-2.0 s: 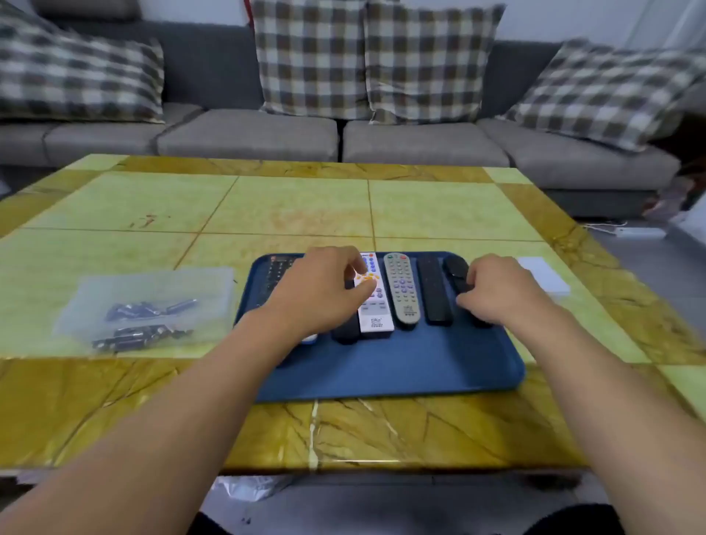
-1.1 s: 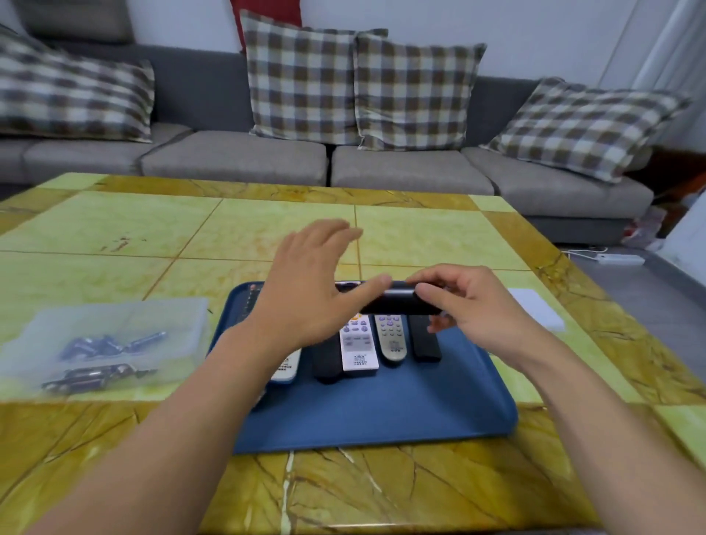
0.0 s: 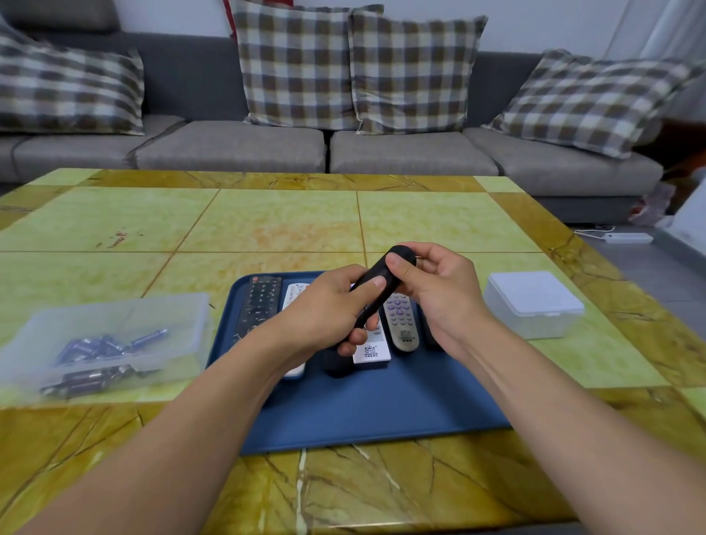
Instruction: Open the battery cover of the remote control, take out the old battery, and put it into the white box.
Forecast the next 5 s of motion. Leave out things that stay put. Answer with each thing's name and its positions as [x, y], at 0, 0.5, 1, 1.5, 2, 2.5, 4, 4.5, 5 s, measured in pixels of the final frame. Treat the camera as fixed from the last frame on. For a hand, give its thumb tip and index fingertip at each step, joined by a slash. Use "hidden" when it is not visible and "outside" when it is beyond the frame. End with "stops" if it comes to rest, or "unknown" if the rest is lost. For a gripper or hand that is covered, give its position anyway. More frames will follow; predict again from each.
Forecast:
slim black remote control: [373, 292] [367, 298] [361, 287] [367, 288] [351, 282] [345, 304] [504, 349] [506, 337] [518, 342]
black battery cover: [389, 270] [380, 273] [369, 265] [379, 263] [389, 266] [391, 319] [409, 331] stops
white lidded box: [533, 303] [533, 303] [533, 303] [533, 303] [533, 303] [533, 303] [558, 335] [575, 346] [587, 350]
black and gold battery: hidden hidden hidden hidden hidden [366, 266] [515, 310] [513, 300] [529, 303]
black and gold battery: hidden hidden hidden hidden hidden [358, 262] [504, 309] [502, 299] [518, 302]
left hand: [382, 277]/[385, 295] [377, 290]/[387, 300] [366, 285]/[379, 277] [373, 283]/[385, 274] [372, 271]/[366, 276] [354, 273]/[360, 294] [539, 341]/[521, 330] [576, 358]/[520, 326] [589, 381]/[532, 335]
right hand: [388, 260]/[395, 251] [386, 258]/[388, 251] [374, 254]/[382, 240] [379, 254]/[386, 241] [403, 236]/[408, 245] [402, 300]/[419, 315] [564, 330]/[556, 313] [597, 311]/[577, 307] [617, 259]/[615, 253]

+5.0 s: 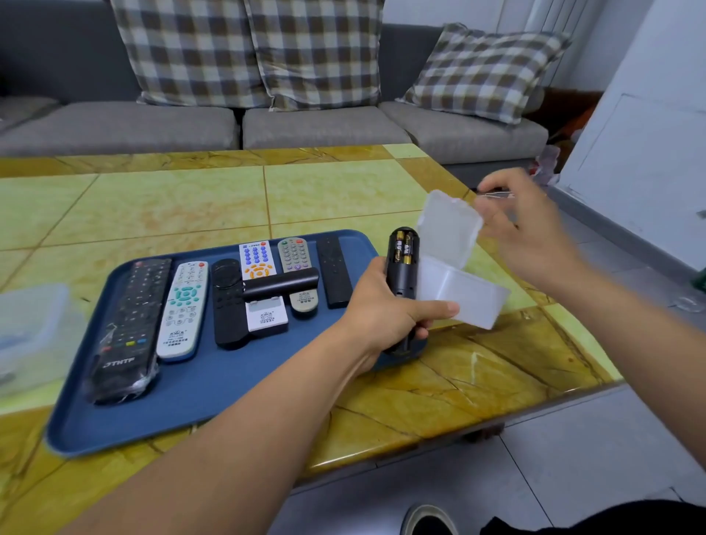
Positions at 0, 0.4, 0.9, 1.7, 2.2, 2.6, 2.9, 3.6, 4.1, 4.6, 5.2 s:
slim black remote control: [403, 285] [374, 277] [266, 276] [215, 272] [236, 266] [250, 258] [246, 260] [243, 262] [251, 264] [257, 265] [273, 269]
white lidded box: [458, 281] [434, 270] [451, 270] stops
black and gold battery: [408, 247] [378, 237] [280, 229] hidden hidden hidden hidden hidden hidden hidden [318, 245]
black and gold battery: [399, 247] [368, 238] [271, 228] hidden hidden hidden hidden hidden hidden hidden [273, 225]
left hand: [459, 307]/[416, 278] [425, 275]/[387, 267] [273, 233]/[292, 256] [216, 238]/[233, 270] [240, 243]/[240, 276] [255, 240]/[256, 272] [251, 238]/[250, 272] [243, 245]/[239, 272] [251, 253]/[248, 275] [260, 245]/[256, 275] [274, 233]/[289, 251]
right hand: [479, 198]/[479, 194] [436, 308]/[448, 297] [295, 222]/[301, 200] [226, 214]/[217, 214] [258, 219]/[249, 216] [267, 223]/[256, 219] [262, 219]/[256, 211] [261, 220]/[252, 216] [270, 226]/[258, 221] [266, 225]/[268, 215] [314, 245]/[302, 218]

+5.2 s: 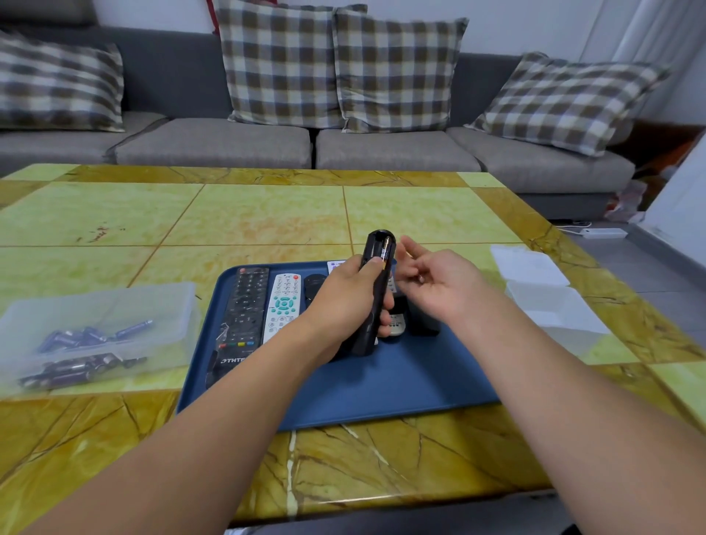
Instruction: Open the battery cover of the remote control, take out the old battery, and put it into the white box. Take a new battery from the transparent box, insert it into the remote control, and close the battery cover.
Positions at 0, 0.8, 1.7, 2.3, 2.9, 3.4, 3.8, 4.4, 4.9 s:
slim black remote control: [372, 291] [353, 272] [363, 283] [358, 274] [368, 297] [432, 324] [450, 319] [450, 311] [106, 245]
black and gold battery: [410, 271] hidden hidden hidden hidden [573, 287] [560, 305] hidden hidden
black and gold battery: [377, 249] [355, 248] [367, 248] [374, 247] [445, 259] [578, 289] [565, 306] [543, 319] [543, 319]
left hand: [377, 258]/[388, 276] [363, 261]/[357, 280] [371, 272]/[365, 292] [362, 267]/[357, 283] [379, 267]/[388, 285] [461, 272]/[458, 322] [463, 306]/[463, 306] [469, 306]/[467, 289] [148, 247]/[141, 264]
right hand: [406, 271]/[399, 244] [369, 239]/[372, 236] [377, 252]/[376, 243] [367, 247]/[374, 245] [437, 254]/[432, 235] [552, 266]/[549, 260] [562, 299]/[546, 276] [548, 277]/[539, 268] [189, 319]/[179, 304]

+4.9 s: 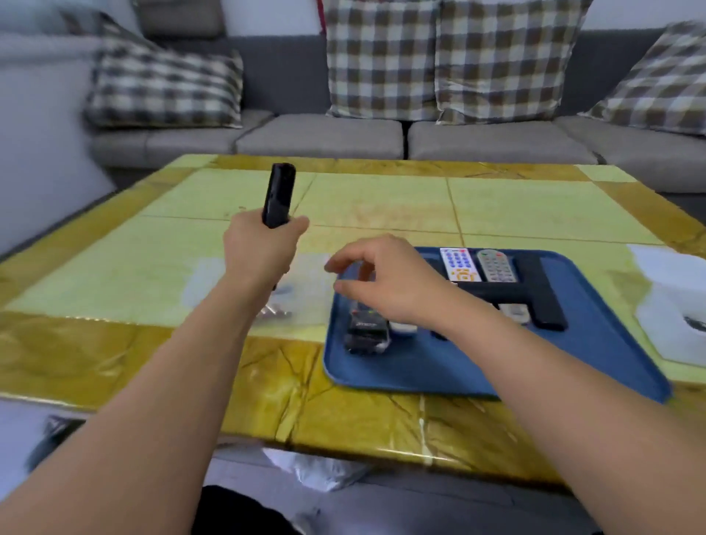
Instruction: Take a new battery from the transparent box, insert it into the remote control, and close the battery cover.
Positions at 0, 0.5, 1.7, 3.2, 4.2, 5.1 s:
slim black remote control: [276, 215] [175, 237] [156, 266] [176, 235] [219, 241] [292, 259]
red and silver battery: hidden hidden [291, 288] hidden hidden [362, 222]
red and silver battery: hidden hidden [264, 288] hidden hidden [375, 245]
left hand: [305, 219]/[297, 234] [216, 260]/[181, 258] [207, 275]/[189, 278] [197, 235]/[198, 254] [218, 250]/[212, 213] [307, 217]/[316, 261]
right hand: [335, 282]/[326, 269] [260, 291]/[269, 263] [258, 233]/[298, 215] [291, 269]/[284, 269] [304, 288]/[312, 285] [370, 228]/[361, 207]

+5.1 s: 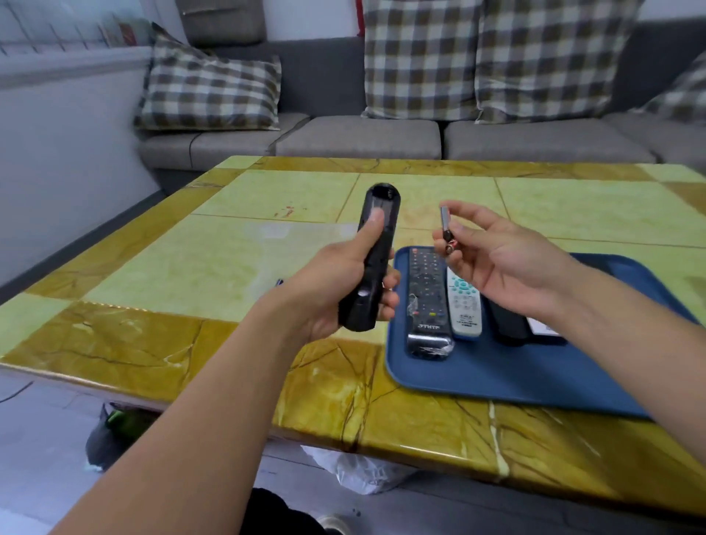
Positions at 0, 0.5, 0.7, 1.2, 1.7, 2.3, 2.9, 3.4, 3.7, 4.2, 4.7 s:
slim black remote control: [370, 257] [527, 300] [574, 312] [619, 309] [579, 299] [569, 292] [556, 295] [545, 286] [549, 295] [548, 274] [546, 283]
red and silver battery: [446, 221] [622, 229] [680, 224] [678, 239] [616, 246] [620, 244] [602, 245] [571, 235] [573, 251] [576, 233] [576, 241]
red and silver battery: [450, 245] [607, 258] [614, 255] [632, 247] [651, 239] hidden hidden [608, 246] [625, 245] [594, 266] [571, 263]
left hand: [387, 215]/[392, 260] [547, 251]/[570, 283] [591, 262]/[622, 294] [619, 263]/[663, 288] [602, 249]/[602, 278] [601, 248]/[603, 263] [589, 249]/[594, 266] [558, 240]/[568, 258] [562, 246]/[581, 280] [603, 275]/[572, 243] [583, 276]/[564, 262]
right hand: [447, 227]/[436, 206] [604, 231]/[594, 226] [661, 222]/[652, 222] [675, 205]/[676, 227] [608, 216]/[620, 234] [614, 220]/[613, 242] [604, 238]/[587, 256] [602, 247]/[593, 234] [627, 217]/[622, 215] [579, 236]/[569, 250] [559, 242]/[574, 266]

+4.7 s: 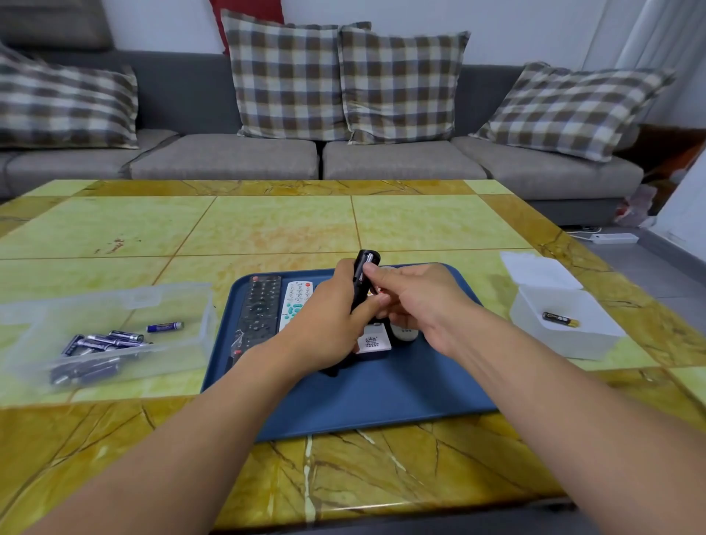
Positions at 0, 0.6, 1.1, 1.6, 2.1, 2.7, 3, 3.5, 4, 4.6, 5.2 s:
slim black remote control: [355, 303] [361, 307] [332, 294] [289, 313] [299, 307] [342, 306] [348, 305] [355, 292] [368, 282] [362, 272] [379, 276]
black battery cover: [406, 312] [406, 312] [406, 312] [369, 315] [374, 297] [400, 283] [388, 281] [385, 271] [396, 265] [383, 262] [406, 275]
red and silver battery: [365, 263] [370, 261] [330, 244] [298, 272] [311, 267] [378, 267] hidden hidden hidden hidden hidden
red and silver battery: [374, 281] [375, 264] [339, 247] [306, 275] [315, 270] [384, 269] hidden hidden hidden hidden hidden
left hand: [383, 293]/[369, 281] [383, 274]/[385, 272] [340, 258]/[347, 263] [300, 282]/[308, 287] [310, 262]/[322, 278] [354, 286]/[377, 284] [354, 274]/[383, 281] [346, 276]/[370, 285] [357, 269]/[377, 281] [374, 281]/[375, 275] [391, 291]/[387, 282]
right hand: [359, 263]/[375, 285] [367, 255]/[381, 262] [380, 266]/[383, 274] [371, 321]/[361, 294] [375, 308]/[367, 298] [406, 277]/[401, 257] [400, 275]/[393, 252] [395, 269]/[395, 246] [404, 263]/[405, 233] [390, 260]/[400, 221] [417, 235]/[401, 247]

